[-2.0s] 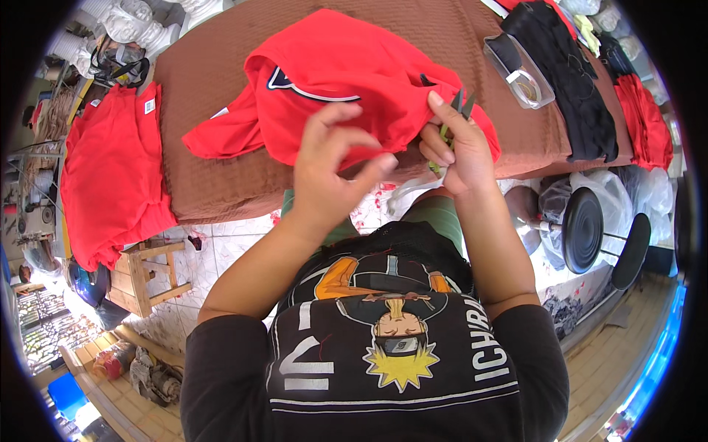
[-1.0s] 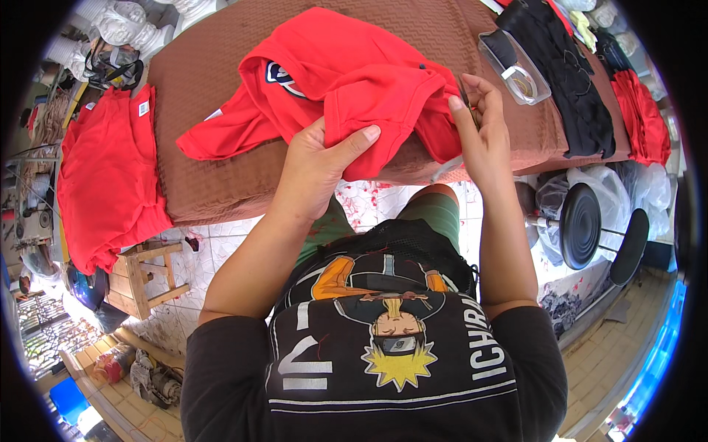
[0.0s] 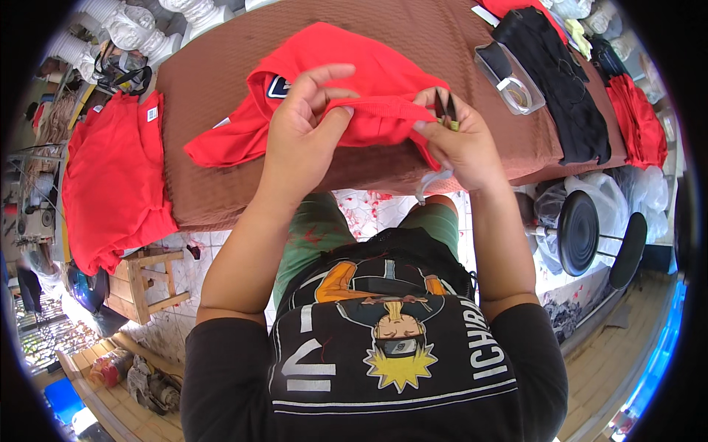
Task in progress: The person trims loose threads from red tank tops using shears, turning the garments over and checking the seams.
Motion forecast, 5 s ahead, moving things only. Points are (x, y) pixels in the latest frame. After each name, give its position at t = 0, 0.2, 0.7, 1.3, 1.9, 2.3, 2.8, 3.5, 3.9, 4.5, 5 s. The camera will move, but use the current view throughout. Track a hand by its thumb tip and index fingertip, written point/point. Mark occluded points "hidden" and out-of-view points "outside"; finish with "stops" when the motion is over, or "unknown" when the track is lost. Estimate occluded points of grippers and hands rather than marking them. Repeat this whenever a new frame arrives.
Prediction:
red tank top: (354, 72) (347, 85) (345, 87) (365, 84) (363, 83) (365, 78) (332, 78) (392, 5) (387, 73) (390, 65) (367, 103)
thread snips with ribbon loop: (447, 114) (447, 109) (454, 125) (508, 99) (443, 93) (428, 119) (455, 99) (605, 57) (534, 117) (550, 102) (542, 88)
left hand: (345, 110)/(349, 73) (360, 126)/(368, 111) (379, 144)/(386, 136) (332, 93)/(320, 60) (363, 105)/(362, 106) (366, 113)/(361, 99) (380, 126)/(341, 89) unknown
right hand: (420, 118)/(415, 107) (422, 109)/(413, 108) (420, 120)/(415, 109) (491, 98)/(489, 80) (415, 87)/(417, 80) (387, 122)/(395, 117) (422, 99)/(437, 76) (554, 58)/outside (520, 118)/(520, 107) (531, 98)/(529, 97) (520, 67)/(522, 61)

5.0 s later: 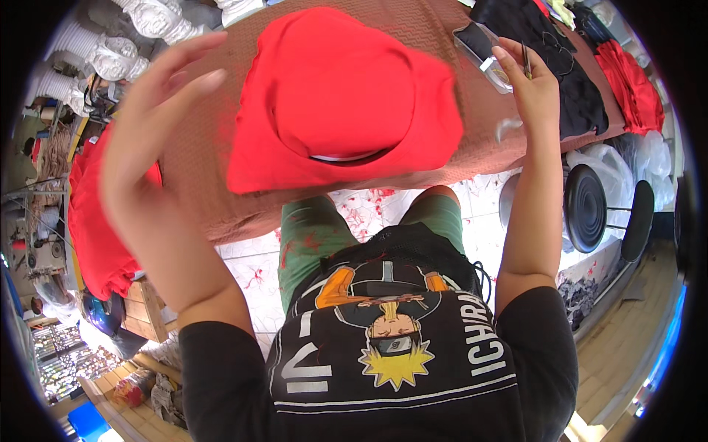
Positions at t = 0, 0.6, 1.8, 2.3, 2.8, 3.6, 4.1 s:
red tank top: (343, 102) (343, 102) outside (309, 11) (319, 71) (335, 55) (379, 52)
thread snips with ribbon loop: (527, 64) (515, 76) hidden (570, 25) (493, 78) (460, 106) (574, 123)
left hand: (199, 80)/(212, 44) outside unknown
right hand: (500, 45)/(502, 39) (488, 66)/(487, 62) unknown

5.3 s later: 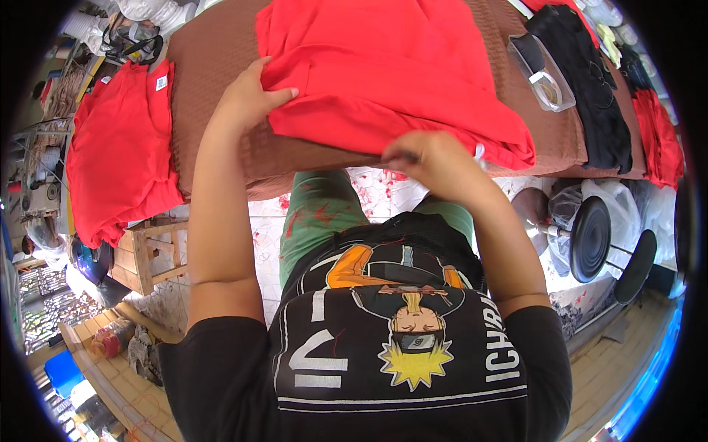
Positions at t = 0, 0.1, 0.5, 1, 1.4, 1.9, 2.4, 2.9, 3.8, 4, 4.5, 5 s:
red tank top: (387, 77) (388, 81) (383, 80) (370, 65) (414, 65) (412, 62) (309, 43) outside (349, 28) (309, 29) (533, 202) hidden
thread snips with ribbon loop: (405, 158) (396, 202) (383, 187) (405, 77) (556, 56) (536, 52) (535, 93) (479, 106) (410, 143) (478, 122) hidden hidden
left hand: (294, 87)/(266, 60) (287, 100)/(262, 73) (260, 78)/(270, 79) (285, 57)/(317, 48) (341, 101)/(346, 83) (328, 61)/(364, 62) (99, 80)/(96, 62) (456, 102)/(453, 67) unknown
right hand: (398, 171)/(395, 160) (393, 199)/(385, 191) (381, 191)/(374, 181) (372, 81)/(388, 48) (513, 37)/(513, 35) (496, 33)/(497, 38) (502, 83)/(513, 78) (423, 106)/(441, 73) (413, 150)/(410, 123) (476, 128)/(472, 111) unknown

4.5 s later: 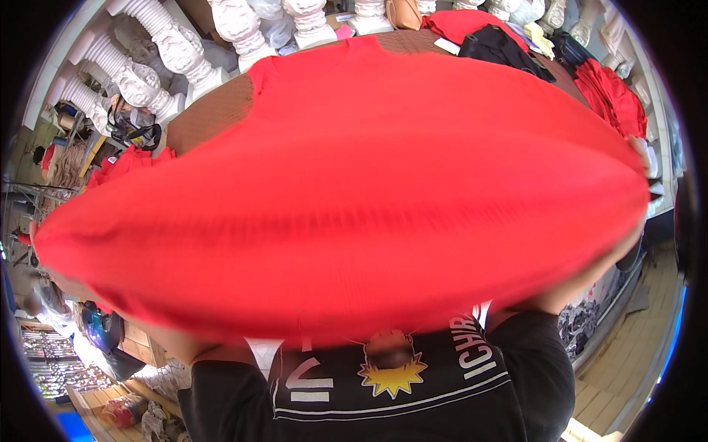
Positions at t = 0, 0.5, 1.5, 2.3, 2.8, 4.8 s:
red tank top: (348, 182) (305, 21) (338, 132) (337, 132) (309, 142) (293, 160)
thread snips with ribbon loop: (653, 190) (613, 28) (472, 127) (444, 143) (349, 221) (346, 132)

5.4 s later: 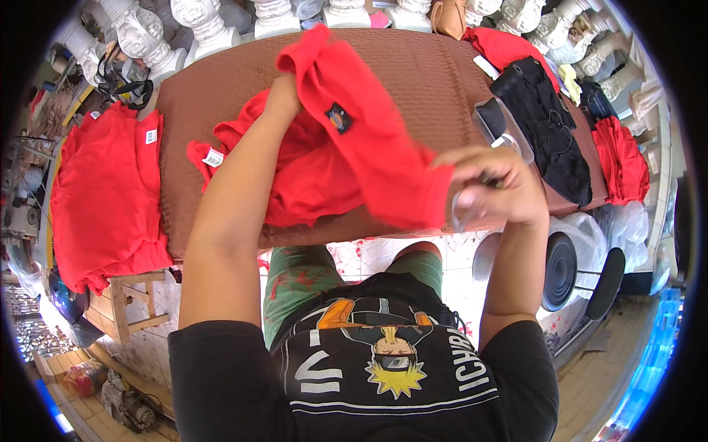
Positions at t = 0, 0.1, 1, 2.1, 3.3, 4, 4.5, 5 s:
red tank top: (326, 144) (345, 118) (343, 160) (340, 164) (340, 164) (327, 162) (334, 168) (338, 164)
thread snips with ribbon loop: (487, 180) (531, 147) (473, 205) (436, 230) (482, 191) (385, 180) (386, 169) (405, 171)
left hand: (314, 80)/(303, 61) (294, 73)/(280, 54) (399, 228)/(407, 216) (401, 225)/(403, 218) outside (303, 144)/(285, 130) (320, 155)/(321, 141) (364, 197)/(372, 180)
right hand: (466, 196)/(457, 178) (503, 153)/(495, 137) (459, 207)/(454, 189) (429, 234)/(434, 221) (472, 195)/(474, 177) (381, 184)/(380, 172) (360, 168)/(363, 154) (381, 172)/(378, 168)

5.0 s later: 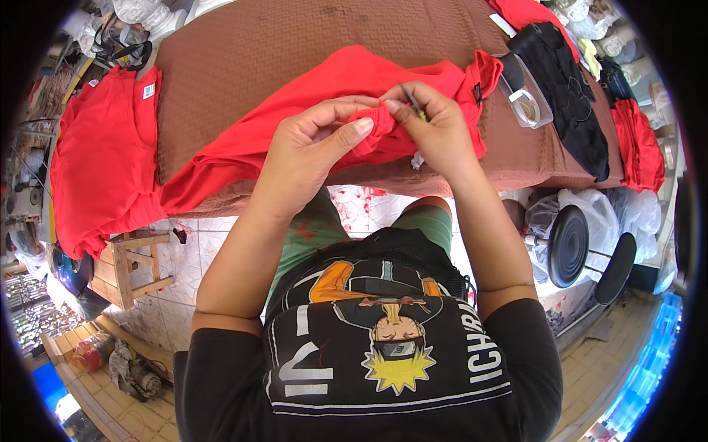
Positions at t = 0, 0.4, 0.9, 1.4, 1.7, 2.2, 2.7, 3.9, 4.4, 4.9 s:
red tank top: (343, 105) (344, 100) (339, 96) (355, 115) (338, 91) (352, 95) (360, 79) (344, 95) (333, 84) (335, 104)
thread snips with ribbon loop: (415, 105) (428, 124) (431, 115) (436, 111) (583, 55) (511, 110) (456, 106) (506, 103) (547, 109) (494, 117)
left hand: (366, 122)/(376, 107) (366, 128)/(366, 106) (378, 131)/(371, 105) (350, 82)/(341, 62) outside (366, 68)/(364, 56) (384, 116)/(376, 98) (396, 115)/(404, 105) outside (332, 89)/(333, 66)
right hand: (388, 105)/(385, 101) (392, 122)/(391, 103) (396, 119)/(403, 95) (426, 119)/(428, 87) (572, 63)/(569, 32) (499, 118)/(500, 96) (435, 104)/(437, 87) (480, 94)/(474, 102) (521, 92)/(515, 82) (474, 102)/(469, 93)

